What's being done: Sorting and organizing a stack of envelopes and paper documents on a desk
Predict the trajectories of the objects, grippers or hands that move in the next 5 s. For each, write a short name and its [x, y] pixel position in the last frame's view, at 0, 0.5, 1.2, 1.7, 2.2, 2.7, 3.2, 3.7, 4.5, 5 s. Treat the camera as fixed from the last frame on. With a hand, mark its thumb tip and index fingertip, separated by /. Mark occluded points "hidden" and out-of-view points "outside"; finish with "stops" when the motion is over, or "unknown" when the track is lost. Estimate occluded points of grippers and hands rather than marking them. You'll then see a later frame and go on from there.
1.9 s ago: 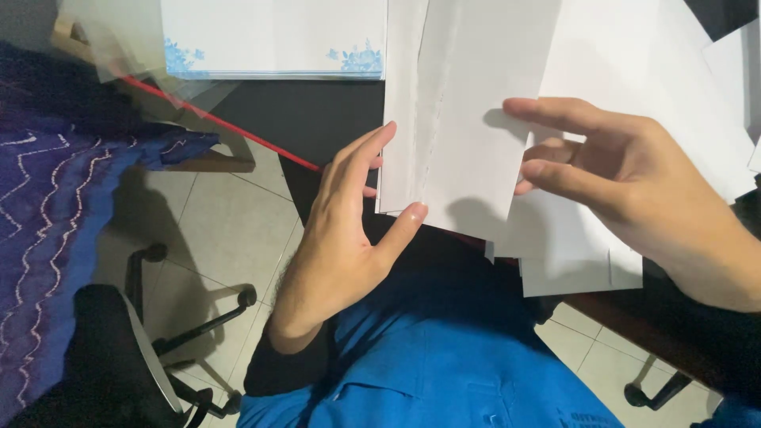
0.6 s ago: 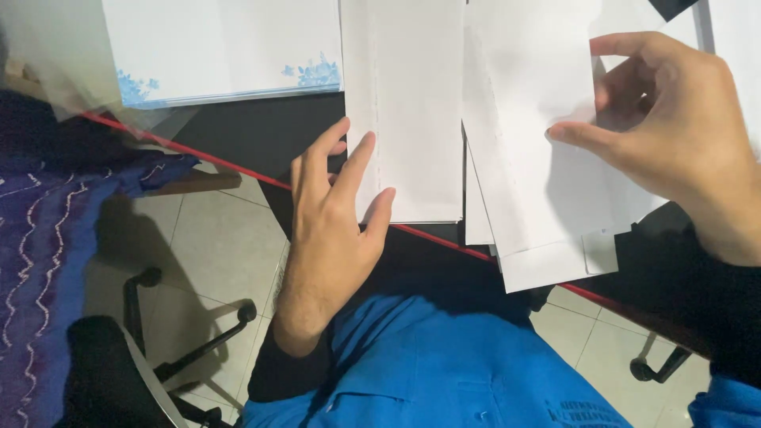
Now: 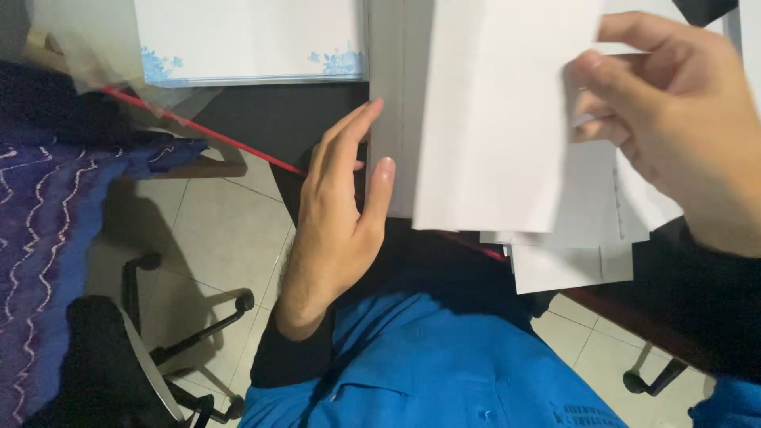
white envelope: [499, 107] [446, 103] [446, 103] [446, 103] hidden hidden hidden hidden hidden hidden
white envelope: [583, 178] [558, 120] [632, 114] [470, 92] [454, 103] [425, 108] hidden hidden hidden hidden
small stack of white envelopes: [398, 119] [398, 119] [398, 119] [398, 119] [398, 119] [423, 116] [449, 111] [464, 110] [408, 85] [444, 14]
thick stack of white envelopes: [571, 226] [571, 226] [571, 226] [571, 226] [571, 226] [571, 226] [571, 226] [571, 226] [571, 226] [601, 155]
left hand: [390, 166]/[380, 110] [433, 218]/[413, 154] [423, 189]/[409, 144] [430, 200]/[421, 143] [451, 187]/[419, 120] [417, 212]/[381, 131] [384, 183]/[363, 97] [417, 178]/[364, 90] [391, 165]/[353, 89] [557, 270]/[535, 171]
right hand: [585, 64]/[569, 37] [582, 127]/[653, 67] [726, 31]/[712, 34] [602, 122]/[642, 69] [530, 203]/[524, 122] [526, 228]/[486, 148] [521, 215]/[483, 153] [527, 193]/[504, 126] [642, 155]/[667, 102] [615, 146]/[640, 135]

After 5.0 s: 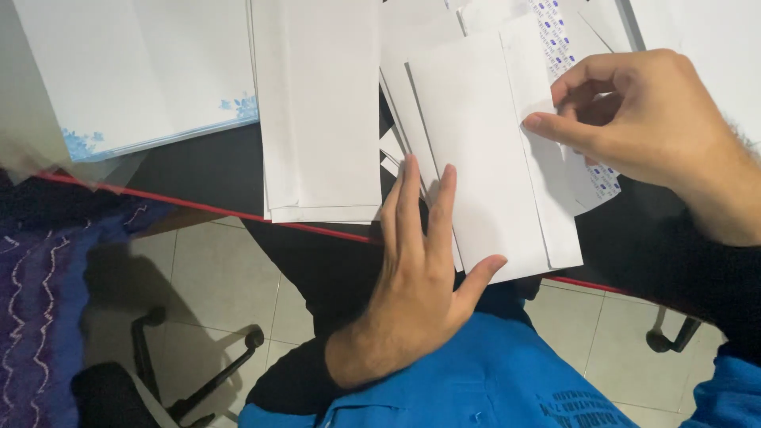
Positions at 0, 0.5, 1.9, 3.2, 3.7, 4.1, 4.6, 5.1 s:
thick stack of white envelopes: [493, 149] [500, 146] outside hidden hidden outside [742, 122] [728, 214]
loose pile of white envelopes: hidden hidden [530, 85] [481, 45] [481, 45] [481, 45] [498, 102] [493, 100]
left hand: [500, 261]/[448, 172] [502, 241]/[454, 148] [465, 100]/outside [559, 44]/outside [726, 79]/[697, 22] unknown
right hand: [534, 128]/[558, 112] [560, 108]/[594, 32] [740, 120]/[745, 111] unknown

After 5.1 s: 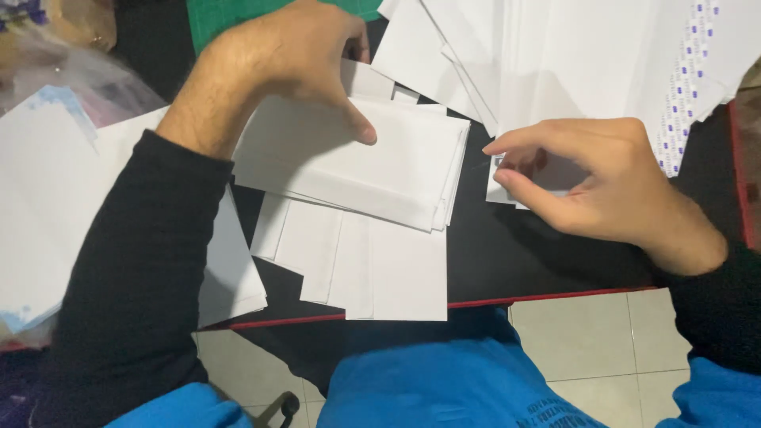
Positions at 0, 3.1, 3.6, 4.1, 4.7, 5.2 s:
loose pile of white envelopes: [351, 155] [627, 6] [608, 10] outside [524, 5] [524, 5]
white envelope: hidden [166, 174] [213, 61] [213, 61] [213, 61] [208, 142]
white envelope with peel-strip flap: hidden hidden hidden hidden [415, 177] [369, 198]
left hand: [368, 143]/[358, 60] [205, 270]/[108, 195] [355, 181]/[351, 52] [471, 51]/outside [325, 228]/[345, 90] unknown
right hand: [497, 173]/[493, 153] [694, 40]/outside [702, 20]/outside [743, 3]/outside [522, 167]/[501, 69] [407, 202]/[390, 165]

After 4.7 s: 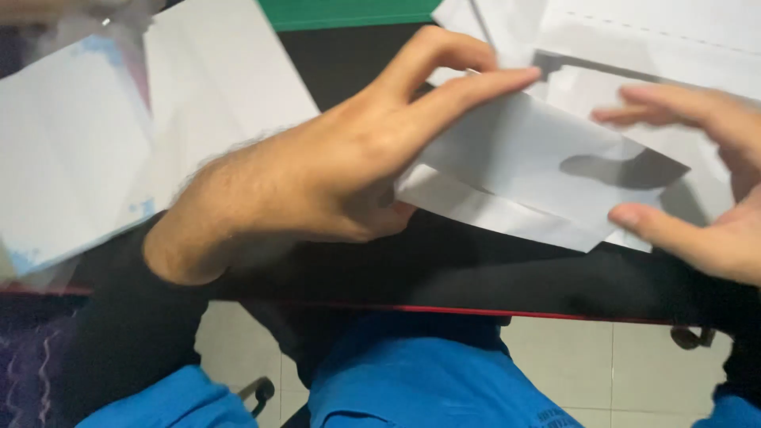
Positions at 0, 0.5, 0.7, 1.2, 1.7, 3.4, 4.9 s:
small stack of white envelopes: [196, 119] [196, 119] [196, 119] [196, 119] [196, 119] hidden [118, 136]
white envelope: [232, 71] [290, 99] [303, 106] [315, 94] [328, 115] hidden hidden
white envelope with peel-strip flap: [541, 172] [441, 185] [452, 180] [455, 178] [451, 178] [454, 175] [461, 172]
right hand: [616, 198]/[634, 95] [483, 200]/[471, 160] [495, 200]/[490, 155] [497, 202]/[503, 132] [494, 200]/[498, 132] [492, 197]/[500, 130] [480, 188]/[474, 123]

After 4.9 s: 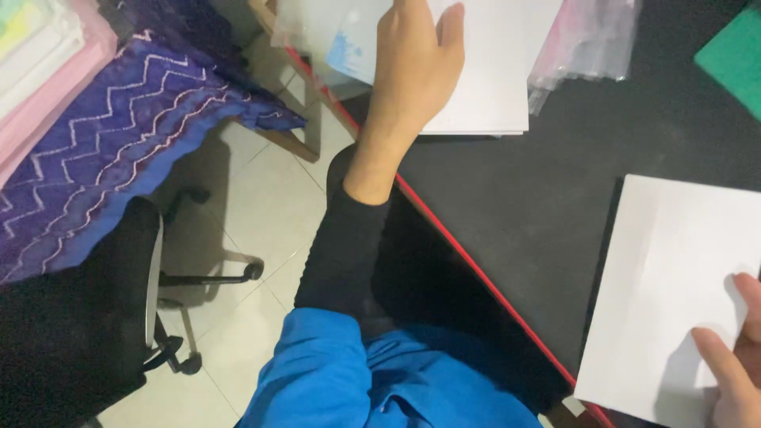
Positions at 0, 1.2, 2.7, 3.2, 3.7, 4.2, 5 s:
small stack of white envelopes: [482, 59] [480, 29] stops
white envelope with peel-strip flap: [678, 303] [674, 271] [735, 294] outside outside [578, 132] [469, 29]
pale green printed form: hidden hidden hidden [615, 245] [595, 194] stops
left hand: [455, 4]/outside [658, 275]/[638, 186] [665, 298]/[641, 285] [610, 249]/[575, 253] [757, 310]/outside [514, 110]/[522, 60] outside
right hand: [693, 333]/[738, 278] [710, 324]/outside [736, 350]/[704, 303] outside outside outside [733, 338]/[700, 334]

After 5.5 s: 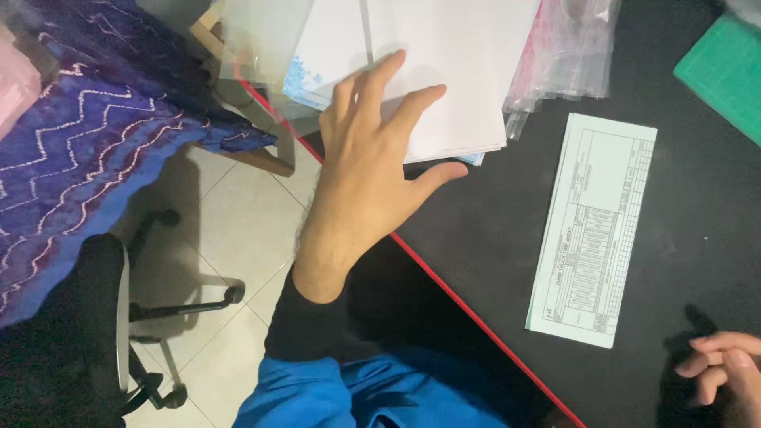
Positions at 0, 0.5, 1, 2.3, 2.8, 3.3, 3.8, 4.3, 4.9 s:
pale green printed form: [591, 229] [597, 232] [584, 226] [719, 369] [639, 327] [641, 254] [636, 248] [638, 260] [648, 268]
left hand: [464, 170]/[440, 93] [568, 306]/[595, 213] [586, 266]/[616, 159] outside [668, 178]/[712, 157] [657, 91]/[661, 116] [646, 353]/[718, 286] [647, 279]/[700, 220] [640, 231]/[697, 176]
right hand: [726, 340]/[695, 339] [717, 357]/[743, 321] [706, 366]/[715, 334] outside/[759, 383] [747, 411]/[710, 376] [713, 382]/[750, 329] [702, 380]/outside [613, 356]/[665, 280] [587, 363]/[636, 275]

